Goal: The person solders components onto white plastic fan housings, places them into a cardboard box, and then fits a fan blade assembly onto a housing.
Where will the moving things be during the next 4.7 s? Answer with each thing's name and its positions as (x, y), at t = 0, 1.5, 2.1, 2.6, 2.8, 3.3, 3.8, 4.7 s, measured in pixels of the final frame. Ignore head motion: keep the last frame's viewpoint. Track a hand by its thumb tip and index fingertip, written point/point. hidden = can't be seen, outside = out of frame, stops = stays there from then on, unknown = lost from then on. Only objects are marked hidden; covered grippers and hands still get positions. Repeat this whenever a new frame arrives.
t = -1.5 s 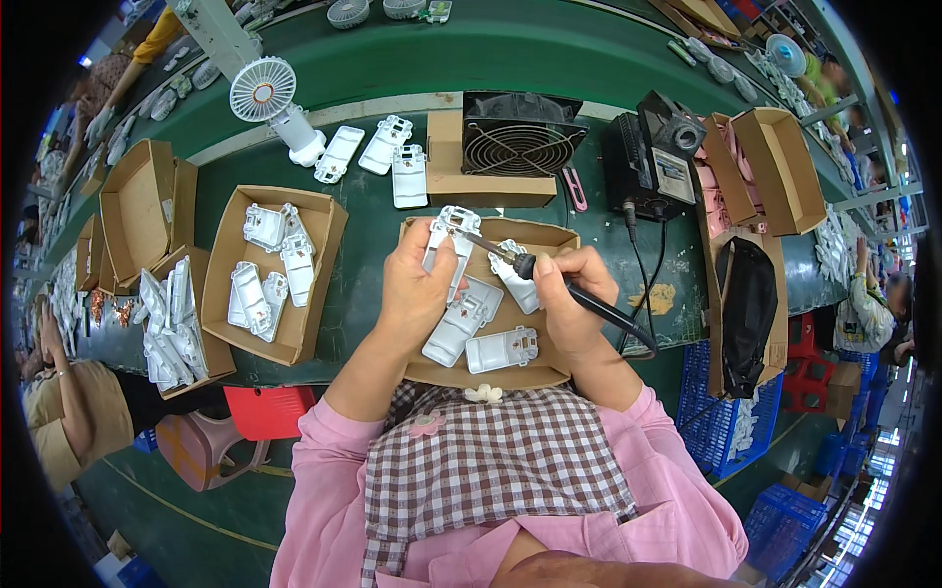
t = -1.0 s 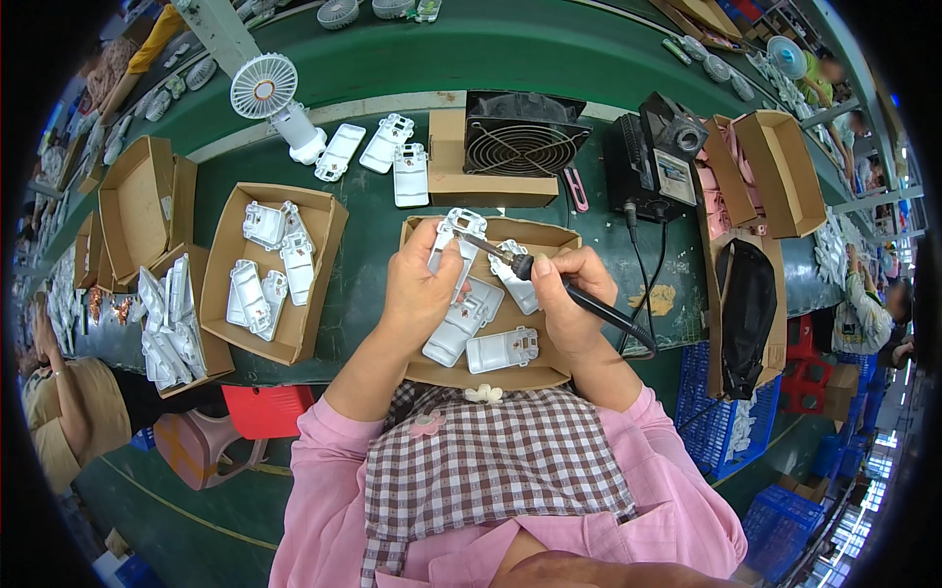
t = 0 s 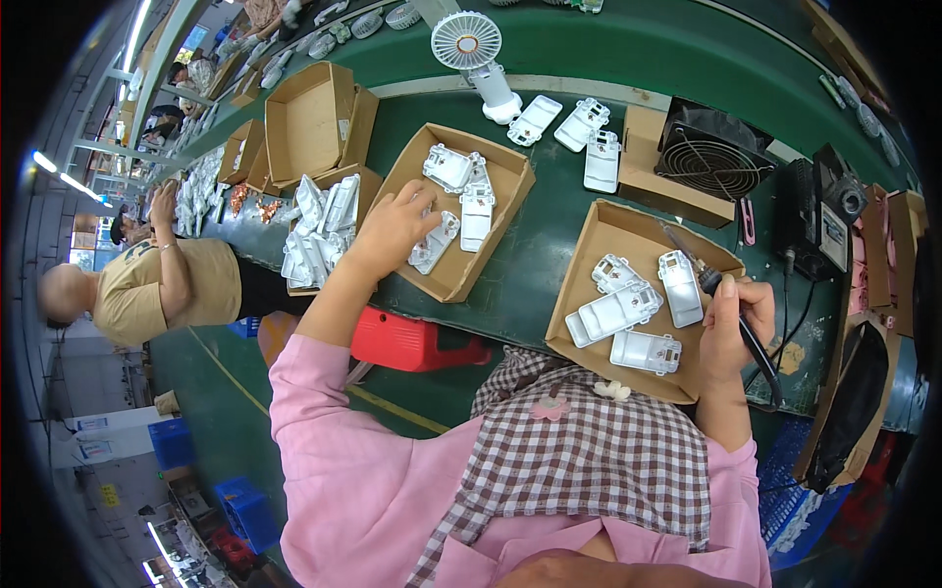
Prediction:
stack of white plastic fan housings: (425, 240) (435, 225) (428, 203) (615, 223) (633, 229) stops
left hand: (420, 229)/(433, 219) (446, 231)/(441, 210) (434, 211)/(443, 188) (627, 240)/(622, 205) (646, 250)/(637, 212) (645, 242)/(634, 207) (648, 242)/(637, 209) (649, 249)/(639, 214)
right hand: (727, 281)/(727, 295) (717, 280)/(722, 291) (727, 280)/(729, 297) (744, 301)/(748, 306) (724, 306)/(734, 307) (709, 291)/(714, 300) stops

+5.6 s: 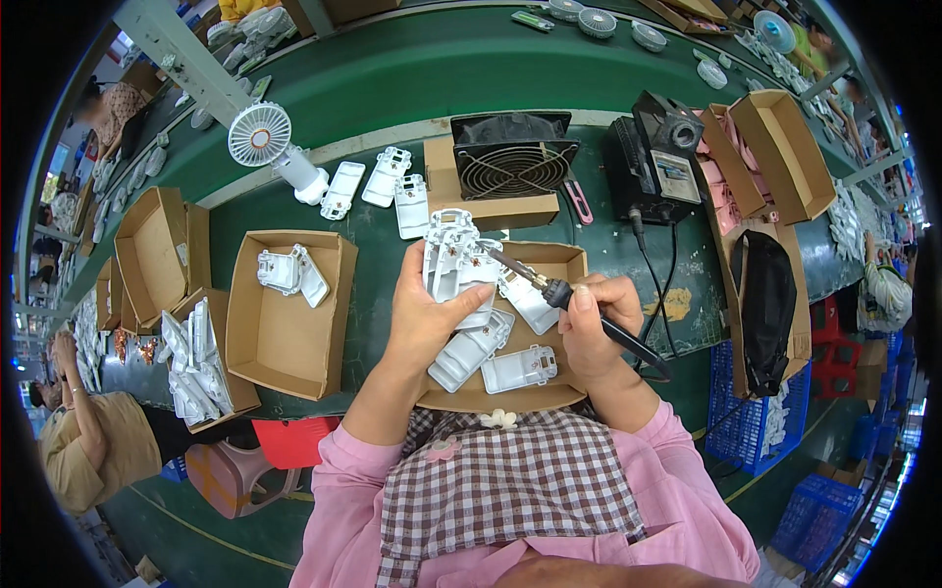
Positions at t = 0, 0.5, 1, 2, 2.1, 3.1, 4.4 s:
black soldering iron: (581, 309) (561, 306) stops
left hand: (483, 282)/(452, 242) (456, 271)/(450, 253) (455, 272)/(448, 255) unknown
right hand: (570, 294)/(579, 300) (546, 294)/(559, 299) (542, 293)/(556, 300) stops

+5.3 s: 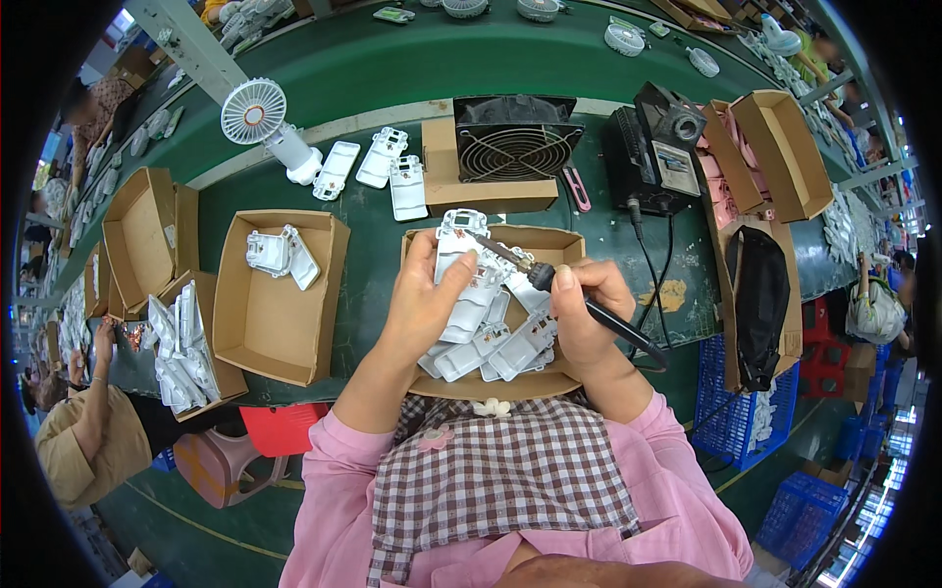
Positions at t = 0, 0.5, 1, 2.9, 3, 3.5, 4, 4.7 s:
stack of white plastic fan housings: (459, 251) (454, 252) (452, 253) (455, 266) (454, 266) (433, 292) stops
left hand: (469, 253)/(463, 234) (450, 250)/(459, 244) (451, 247)/(464, 244) (453, 251)/(469, 246) (450, 251)/(466, 244) (288, 232)/(261, 239) (271, 254)/(270, 271) (268, 261)/(269, 247)

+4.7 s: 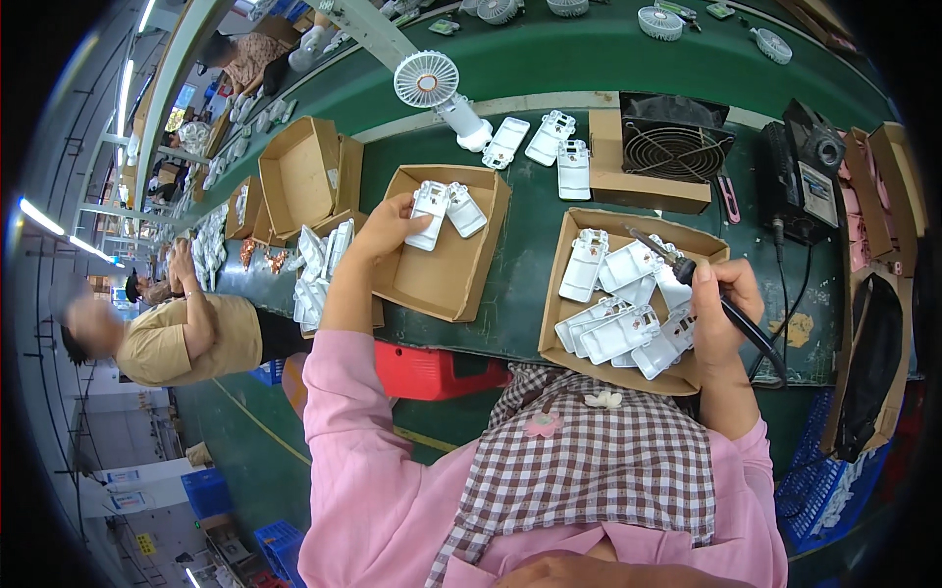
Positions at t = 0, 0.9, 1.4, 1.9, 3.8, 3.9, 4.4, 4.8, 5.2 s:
black soldering iron: (706, 288) (715, 288) (716, 292) (723, 303) (702, 290) (702, 290) (715, 300) (694, 294) (689, 294)
stack of white plastic fan housings: (433, 213) (448, 204) (451, 214) (615, 236) (618, 237) (618, 237) (607, 225) stops
left hand: (431, 215)/(433, 202) (450, 218)/(440, 195) (459, 223)/(450, 205) (625, 250)/(618, 229) (626, 253)/(621, 234) (626, 253)/(621, 234) (630, 253)/(607, 216) (603, 235)/(609, 218) (603, 236)/(610, 219)
right hand: (697, 269)/(704, 279) (706, 270)/(712, 280) (708, 272)/(714, 280) (719, 286)/(727, 289) (694, 269)/(702, 282) (694, 268)/(702, 281) (710, 279)/(717, 293) (683, 277)/(693, 286) (675, 275)/(687, 286)

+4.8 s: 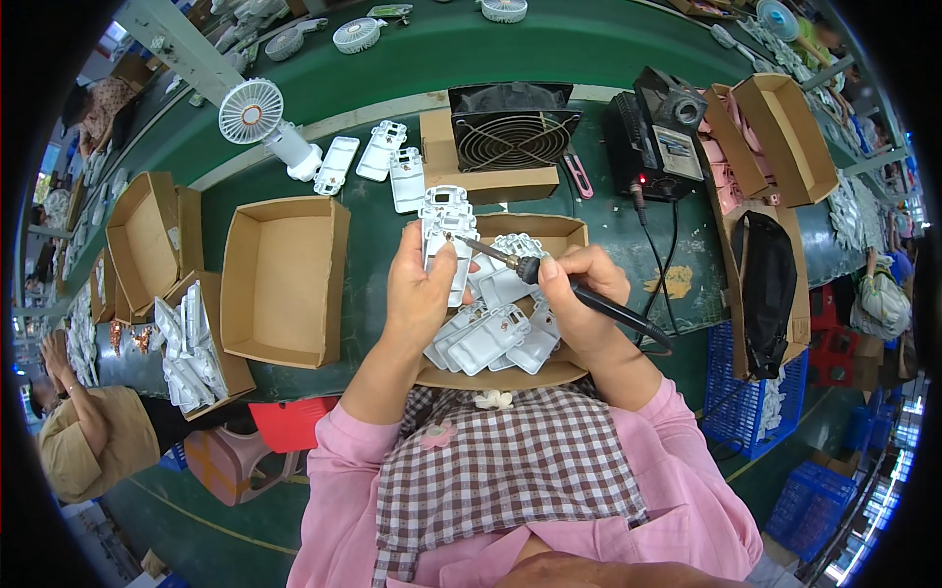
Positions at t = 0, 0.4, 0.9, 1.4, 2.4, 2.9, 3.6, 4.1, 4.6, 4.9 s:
black soldering iron: (558, 282) (553, 283) (558, 282) (559, 282) (563, 280) (559, 279) (562, 277) (559, 275) (588, 278) (613, 284)
stack of white plastic fan housings: (447, 238) (448, 239) (449, 240) (456, 242) (459, 238) (458, 237) (460, 239) (463, 239) (440, 260) (430, 275)
left hand: (448, 243)/(452, 223) (449, 244)/(453, 225) (451, 245)/(454, 227) (457, 248)/(461, 234) (455, 239)/(463, 230) (452, 239)/(461, 233) (453, 239)/(465, 236) (457, 241)/(468, 239) (450, 261)/(449, 246) (413, 315)/(391, 308)

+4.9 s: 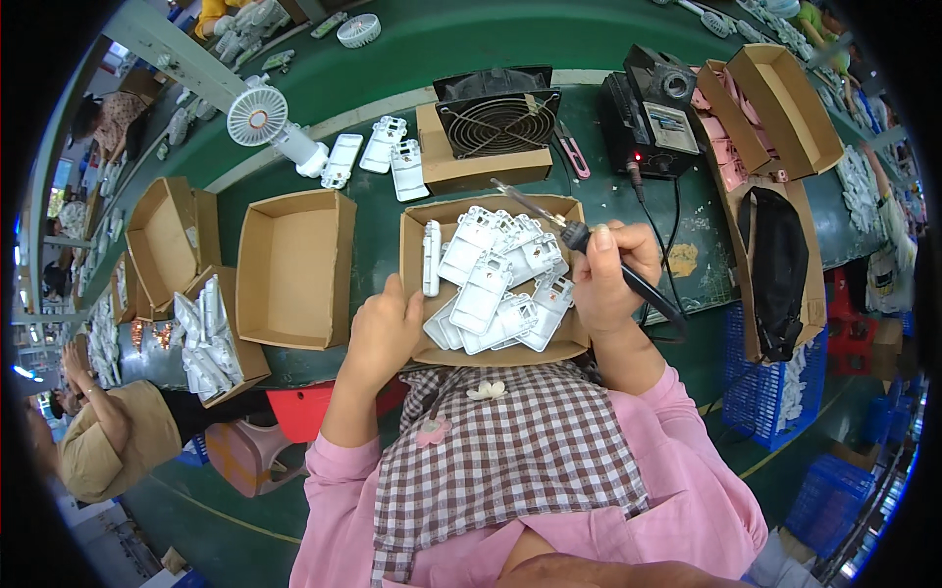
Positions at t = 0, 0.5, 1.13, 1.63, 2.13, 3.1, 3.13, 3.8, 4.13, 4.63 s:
black soldering iron: (601, 254) (703, 259) (657, 240) (625, 250) (559, 290) (581, 284) (583, 283) (585, 278) (582, 278) (576, 277)
shallow cardboard box: (495, 281) (359, 88) (397, 21) (287, 60) stops
shallow cardboard box: (296, 269) (296, 269) (296, 269) (291, 266) (448, 321) (499, 299) stops
cardboard box heaped with white housings: (216, 337) (216, 337) (216, 337) (216, 337) (216, 337) (288, 304) (294, 296) (325, 267) stops
white plastic fan housing: hidden hidden hidden hidden hidden (244, 281) (244, 281) (276, 258) (274, 255) (267, 281)
left hand: (416, 296)/(396, 290) (243, 143)/(255, 158) (384, 45)/(386, 50) (374, 275)/(339, 259) (429, 415)/(429, 401) (237, 354)/(252, 341) (245, 352)/(257, 336) (254, 276)/(238, 252) (266, 264)/(253, 260) (263, 289)/(276, 262)
right hand: (596, 232)/(602, 245) (723, 268)/(718, 275) (678, 234)/(676, 255) (618, 248)/(630, 241) (552, 302)/(565, 277) (572, 285)/(584, 274) (574, 285)/(584, 273) (578, 277)/(588, 268) (574, 279)/(585, 268) (569, 275)/(581, 266)

